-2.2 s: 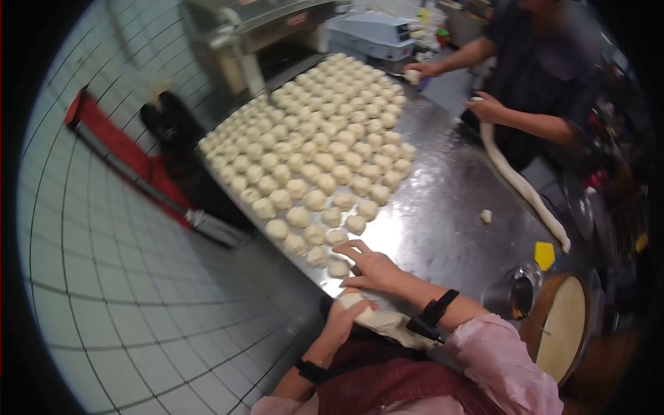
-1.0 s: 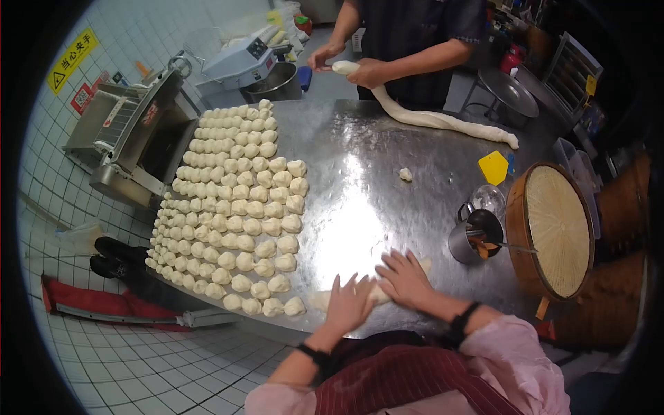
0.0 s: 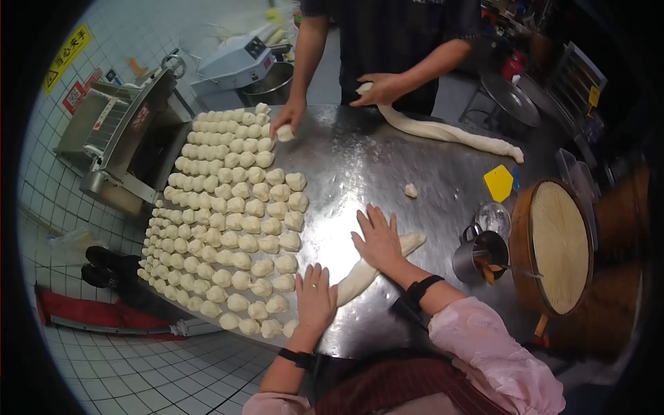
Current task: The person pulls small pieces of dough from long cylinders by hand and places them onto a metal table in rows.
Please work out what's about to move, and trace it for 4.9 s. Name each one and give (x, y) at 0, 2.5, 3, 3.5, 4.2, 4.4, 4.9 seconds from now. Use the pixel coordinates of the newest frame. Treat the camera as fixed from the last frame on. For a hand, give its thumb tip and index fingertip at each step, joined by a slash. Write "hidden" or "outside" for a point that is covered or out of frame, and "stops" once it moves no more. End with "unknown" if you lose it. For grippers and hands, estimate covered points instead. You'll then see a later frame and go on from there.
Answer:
dough log: (360, 276) hidden hidden (403, 343) (381, 346) (387, 348) (385, 357)

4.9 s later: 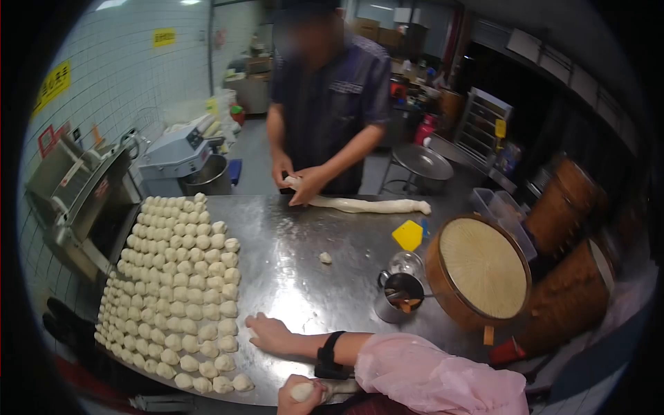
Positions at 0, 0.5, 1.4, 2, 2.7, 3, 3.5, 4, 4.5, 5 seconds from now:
dough log: (327, 389) (304, 397) (311, 382) (293, 382) (305, 374) (314, 376) (283, 369) (298, 363) (299, 365) (284, 364)
small dough piece: hidden (253, 352) (245, 364) stops
left hand: (312, 390)/(309, 382) (269, 395)/(269, 395) (298, 371)/(279, 350) (263, 369)/(262, 368) (290, 363)/(271, 342) (304, 363)/(297, 354) (256, 354)/(256, 349) (295, 352)/(272, 331) (303, 356)/(300, 346) (261, 343)/(256, 335)
right hand: (253, 346)/(249, 333) (255, 362)/(242, 348) (277, 374)/(262, 360) (248, 352)/(237, 339) (275, 366)/(264, 351) (254, 331)/(249, 318) (252, 330)/(239, 313) (275, 355)/(262, 340) (252, 309)/(248, 293) (273, 336)/(262, 317)

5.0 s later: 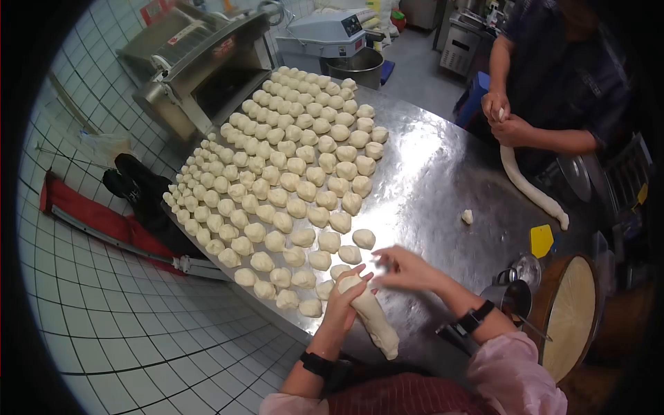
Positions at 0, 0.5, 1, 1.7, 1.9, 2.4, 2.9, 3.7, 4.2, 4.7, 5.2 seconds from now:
dough log: (371, 315) (382, 316) (371, 303) (388, 297) (385, 297) (375, 284) (388, 281) (381, 280) (378, 275) (389, 280) (395, 299)
left hand: (363, 283)/(359, 266) (399, 304)/(399, 284) (374, 280)/(371, 276) (397, 292)/(397, 265) (403, 288)/(403, 277) (379, 267)/(376, 267) (393, 267)/(379, 240) (396, 277)/(391, 271) (384, 259)/(378, 243) (403, 294)/(401, 274) (407, 314)/(407, 304)
right hand: (379, 279)/(377, 250) (376, 292)/(377, 273) (370, 222)/(364, 203) (381, 286)/(380, 264) (377, 267)/(380, 249) (378, 204)/(375, 185) (380, 281)/(377, 255) (383, 178)/(381, 162) (392, 275)/(379, 243) (382, 279)/(384, 260) (388, 268)/(392, 253)

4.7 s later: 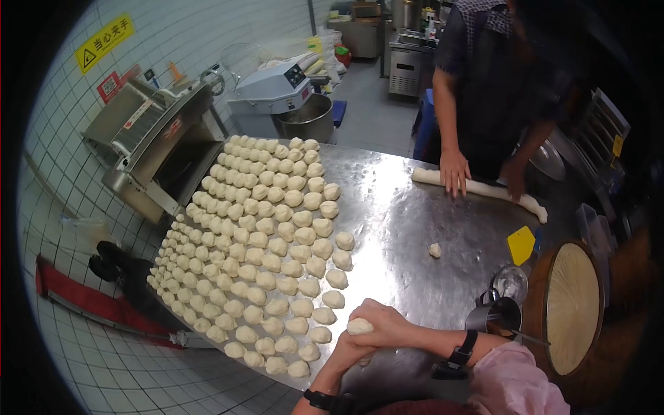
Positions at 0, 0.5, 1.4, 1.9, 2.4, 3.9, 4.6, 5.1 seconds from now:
dough log: (362, 338) (374, 352) (306, 411) (309, 406) (347, 380) (290, 377) (300, 371) (340, 368)
small dough piece: hidden (365, 321) (315, 380) (320, 385) stops
left hand: (380, 347)/(375, 328) (389, 363)/(388, 354) (295, 398)/(303, 400) (299, 392)/(304, 386) (355, 396)/(342, 361) (301, 372)/(300, 369) (281, 355)/(304, 349) (349, 389)/(355, 373)
right hand: (353, 340)/(352, 321) (358, 327)/(359, 313) (322, 388)/(309, 376) (330, 393)/(324, 367) (339, 396)/(340, 368) (323, 365)/(316, 347) (332, 372)/(328, 347) (328, 379)/(332, 349)

